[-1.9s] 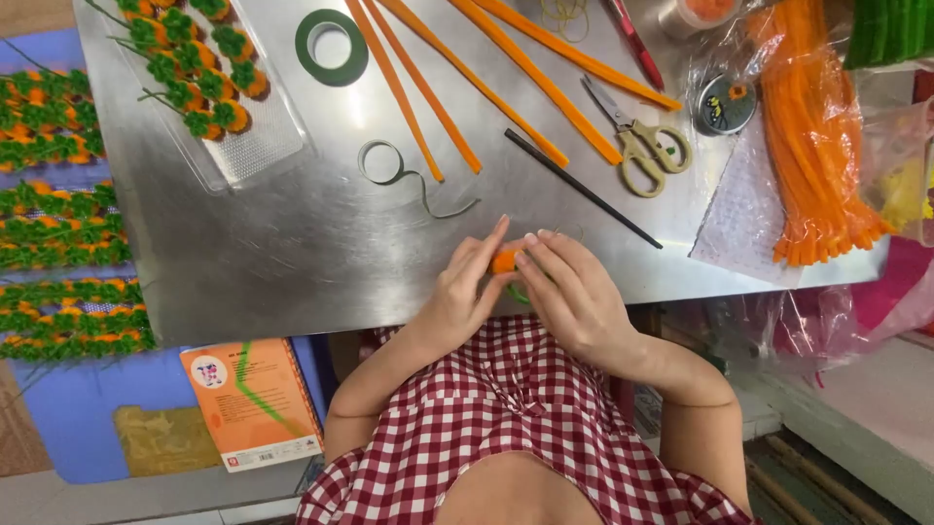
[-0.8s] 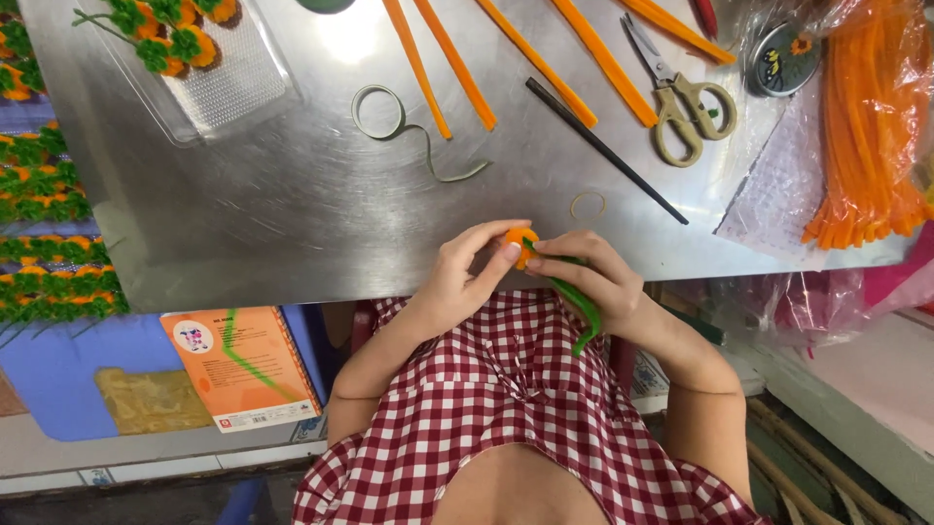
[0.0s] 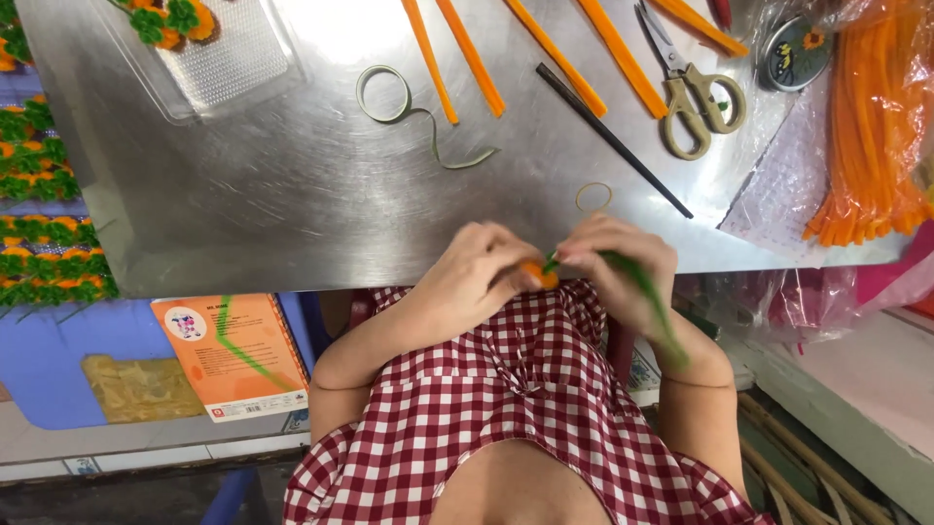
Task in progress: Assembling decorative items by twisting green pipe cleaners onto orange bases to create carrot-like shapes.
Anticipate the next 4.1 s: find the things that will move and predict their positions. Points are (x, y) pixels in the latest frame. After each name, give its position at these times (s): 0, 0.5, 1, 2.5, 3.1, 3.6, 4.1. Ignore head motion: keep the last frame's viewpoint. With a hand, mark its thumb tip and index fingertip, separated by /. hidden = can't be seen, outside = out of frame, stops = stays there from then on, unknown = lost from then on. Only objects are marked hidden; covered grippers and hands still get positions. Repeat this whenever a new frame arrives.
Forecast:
orange pipe-cleaner carrot with green stem: (541, 273) (540, 270) (539, 295) (532, 270) (521, 255) (522, 256) (531, 277)
left hand: (544, 284)/(537, 271) (549, 282)/(550, 248) (555, 295)/(553, 286) (530, 286)/(546, 261) (491, 277)/(534, 231) (532, 265)/(546, 241) (522, 279)/(539, 267)
right hand: (558, 261)/(558, 256) (551, 244)/(546, 238) (554, 277)/(555, 285) (545, 253)/(545, 238) (563, 243)/(557, 242) (564, 249)/(553, 249) (574, 228)/(548, 247)

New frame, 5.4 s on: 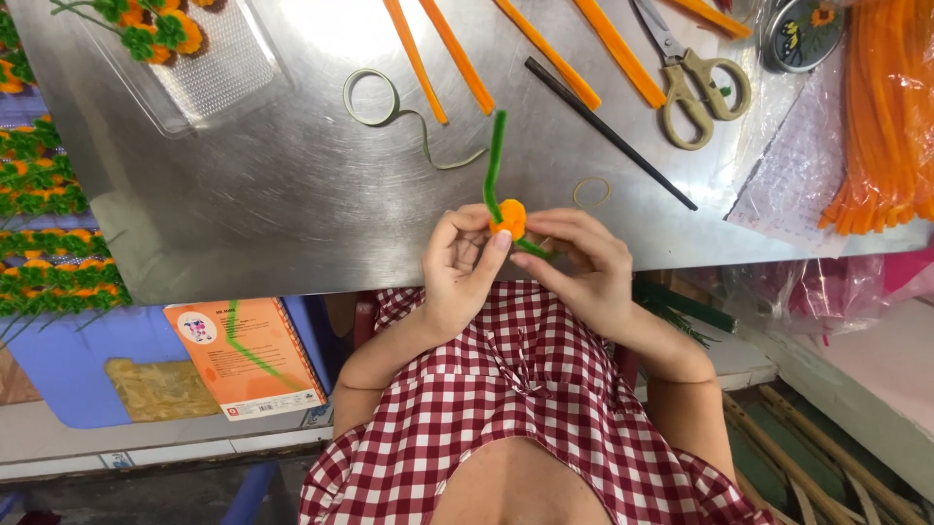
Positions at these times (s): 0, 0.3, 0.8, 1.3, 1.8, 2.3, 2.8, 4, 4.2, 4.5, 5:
orange pipe-cleaner carrot with green stem: (509, 222) (508, 246) (504, 245) (503, 251) (509, 252) (512, 253) (512, 270) (511, 239) (501, 245) (499, 240) (496, 232)
left hand: (504, 239)/(493, 223) (518, 273)/(513, 246) (510, 260)/(506, 229) (499, 258)/(501, 229) (516, 268)/(511, 233) (521, 266)/(518, 229) (522, 276)/(535, 254) (511, 264)/(477, 186) (510, 252)/(537, 224) (499, 252)/(529, 252) (483, 231)/(514, 237)
right hand: (512, 259)/(525, 223) (527, 260)/(527, 245) (530, 250)/(526, 243) (517, 272)/(519, 270) (530, 263)/(528, 264) (531, 266)/(532, 262) (551, 269)/(559, 286) (541, 253)/(556, 279) (525, 264)/(538, 285) (512, 242)/(509, 229) (527, 245)/(516, 243)

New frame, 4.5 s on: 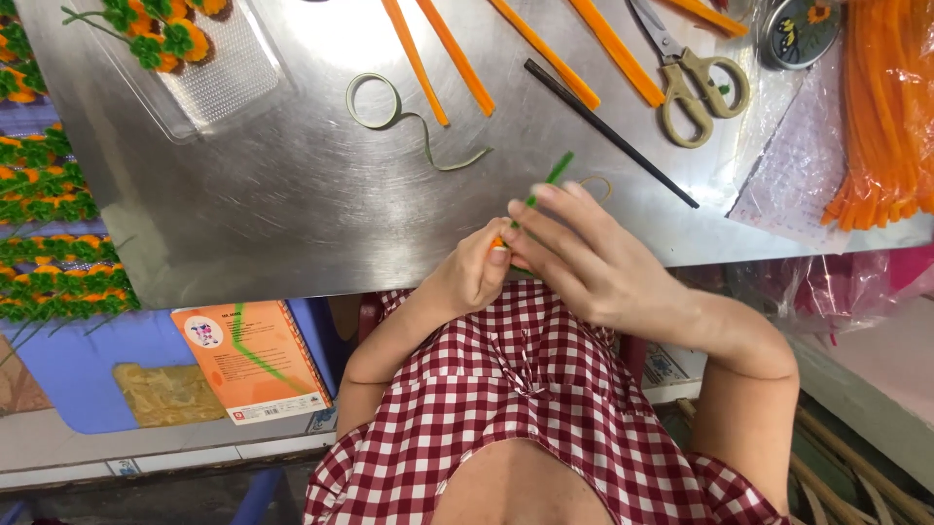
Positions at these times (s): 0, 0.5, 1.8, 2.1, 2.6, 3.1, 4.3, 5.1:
orange pipe-cleaner carrot with green stem: (501, 242) (498, 234) (519, 255) (524, 274) (518, 202) (502, 202) (514, 192) (521, 211)
left hand: (501, 255)/(530, 255) (485, 234)/(516, 239) (518, 268)/(517, 240) (499, 197)/(516, 219) (537, 216)/(526, 177) (494, 202)/(499, 173) (504, 206)/(499, 193) (508, 217)/(520, 197)
right hand: (513, 244)/(510, 231) (528, 247)/(517, 245) (521, 251)/(519, 256) (522, 245)/(499, 243) (530, 198)/(535, 238) (526, 218)/(519, 186) (513, 220)/(522, 202) (531, 197)/(533, 169)

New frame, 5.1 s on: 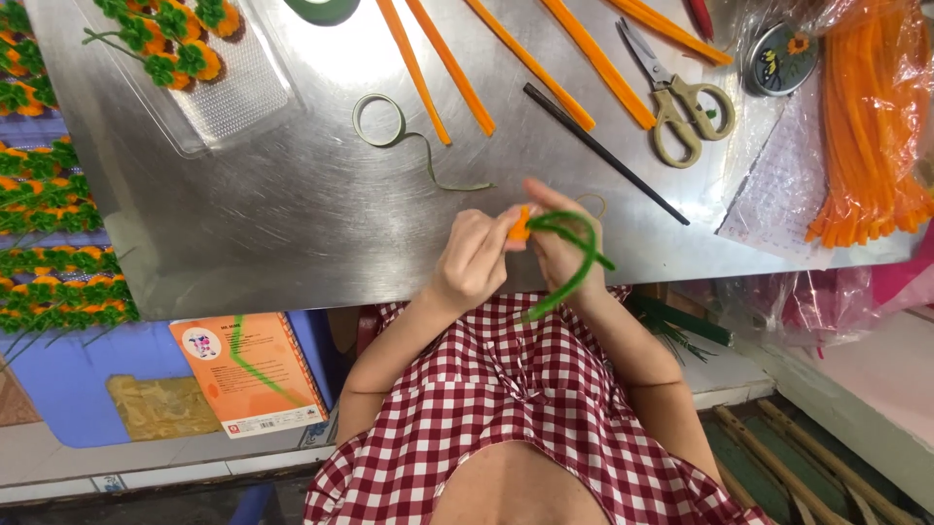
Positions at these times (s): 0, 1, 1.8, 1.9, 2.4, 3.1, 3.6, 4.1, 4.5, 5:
orange pipe-cleaner carrot with green stem: (521, 225) (492, 122) (486, 145) (487, 147) (487, 154) (493, 165) (487, 157) (495, 133) (497, 139) (494, 125)
left hand: (509, 230)/(521, 211) (492, 135)/(484, 103) (490, 143)/(486, 129) (491, 144)/(490, 128) (490, 153)/(490, 140) (497, 169)/(499, 157) (487, 157)/(489, 138) (496, 137)/(497, 123) (488, 130)/(489, 115) (490, 127)/(486, 101)
right hand: (531, 211)/(532, 184) (506, 129)/(507, 104) (494, 152)/(494, 136) (495, 154)/(497, 137) (493, 163)/(496, 142) (500, 168)/(502, 162) (499, 163)/(496, 150) (503, 136)/(506, 116) (495, 130)/(503, 121) (497, 126)/(501, 126)

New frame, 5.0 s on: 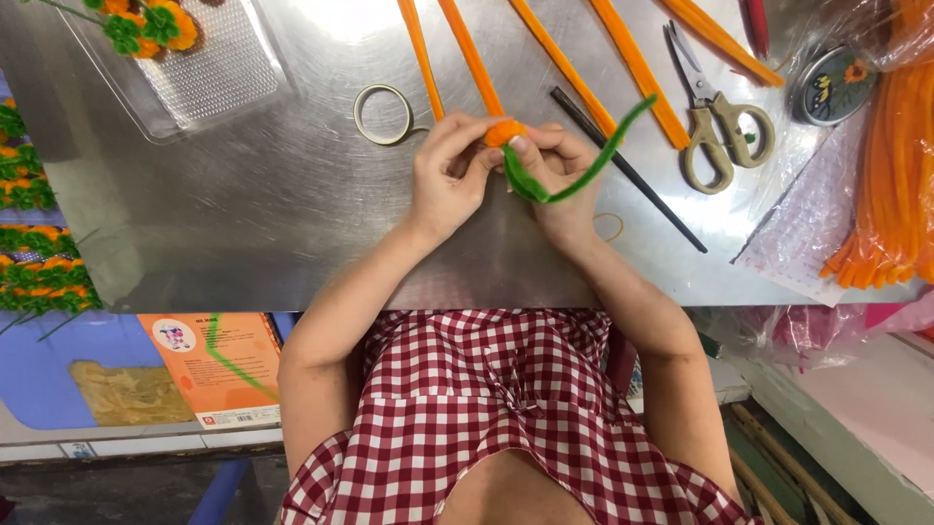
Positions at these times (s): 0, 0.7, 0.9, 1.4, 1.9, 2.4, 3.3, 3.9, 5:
orange pipe-cleaner carrot with green stem: (506, 137) (510, 150) (506, 145) (514, 170) (481, 158) (502, 155) (513, 157) (516, 187) (553, 202)
left hand: (502, 139)/(501, 111) (503, 154)/(512, 135) (499, 145)/(503, 141) (519, 175)/(510, 178) (500, 147)/(493, 162) (509, 151)/(509, 138) (515, 170)/(513, 141) (521, 195)/(531, 162) (550, 211)/(564, 188)
right hand: (510, 137)/(514, 136) (523, 146)/(525, 138) (524, 139)/(527, 131) (515, 153)/(521, 140) (504, 165)/(506, 151) (529, 161)/(525, 154) (522, 153)/(527, 146) (528, 199)/(530, 173) (573, 211)/(571, 227)

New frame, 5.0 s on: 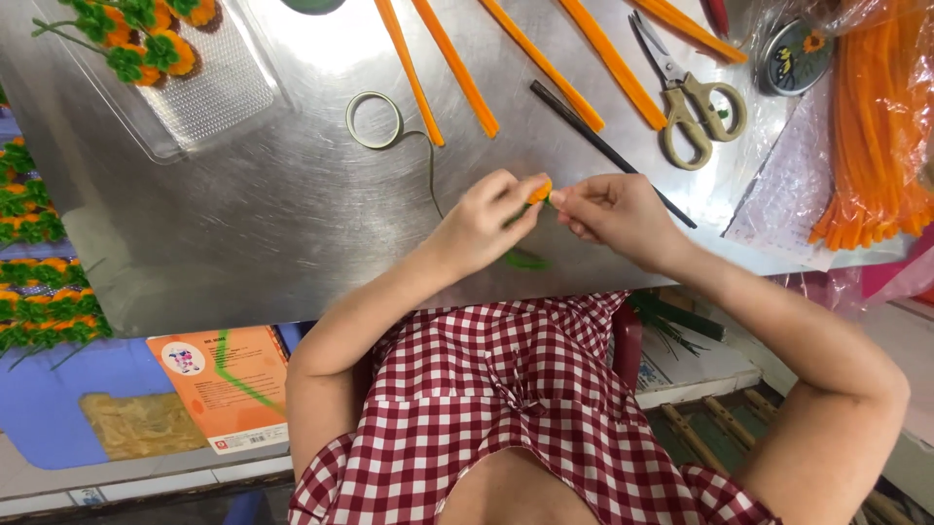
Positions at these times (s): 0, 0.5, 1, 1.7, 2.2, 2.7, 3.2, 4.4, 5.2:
orange pipe-cleaner carrot with green stem: (539, 193) (534, 201) (528, 187) (523, 186) (524, 181) (521, 179) (525, 228) (534, 197) (525, 187)
left hand: (537, 201)/(547, 178) (537, 211)/(544, 182) (537, 203)/(532, 178) (524, 194)/(525, 170) (522, 190)/(523, 173) (527, 193)/(525, 163) (534, 237)/(538, 208) (539, 215)/(535, 158) (533, 206)/(526, 181)
right hand: (558, 200)/(559, 217) (555, 208)/(554, 205) (538, 188)/(543, 175) (562, 181)/(544, 186) (549, 184)/(544, 181) (534, 173)/(537, 169) (557, 215)/(546, 216) (550, 213)/(540, 200) (540, 188)/(539, 177)

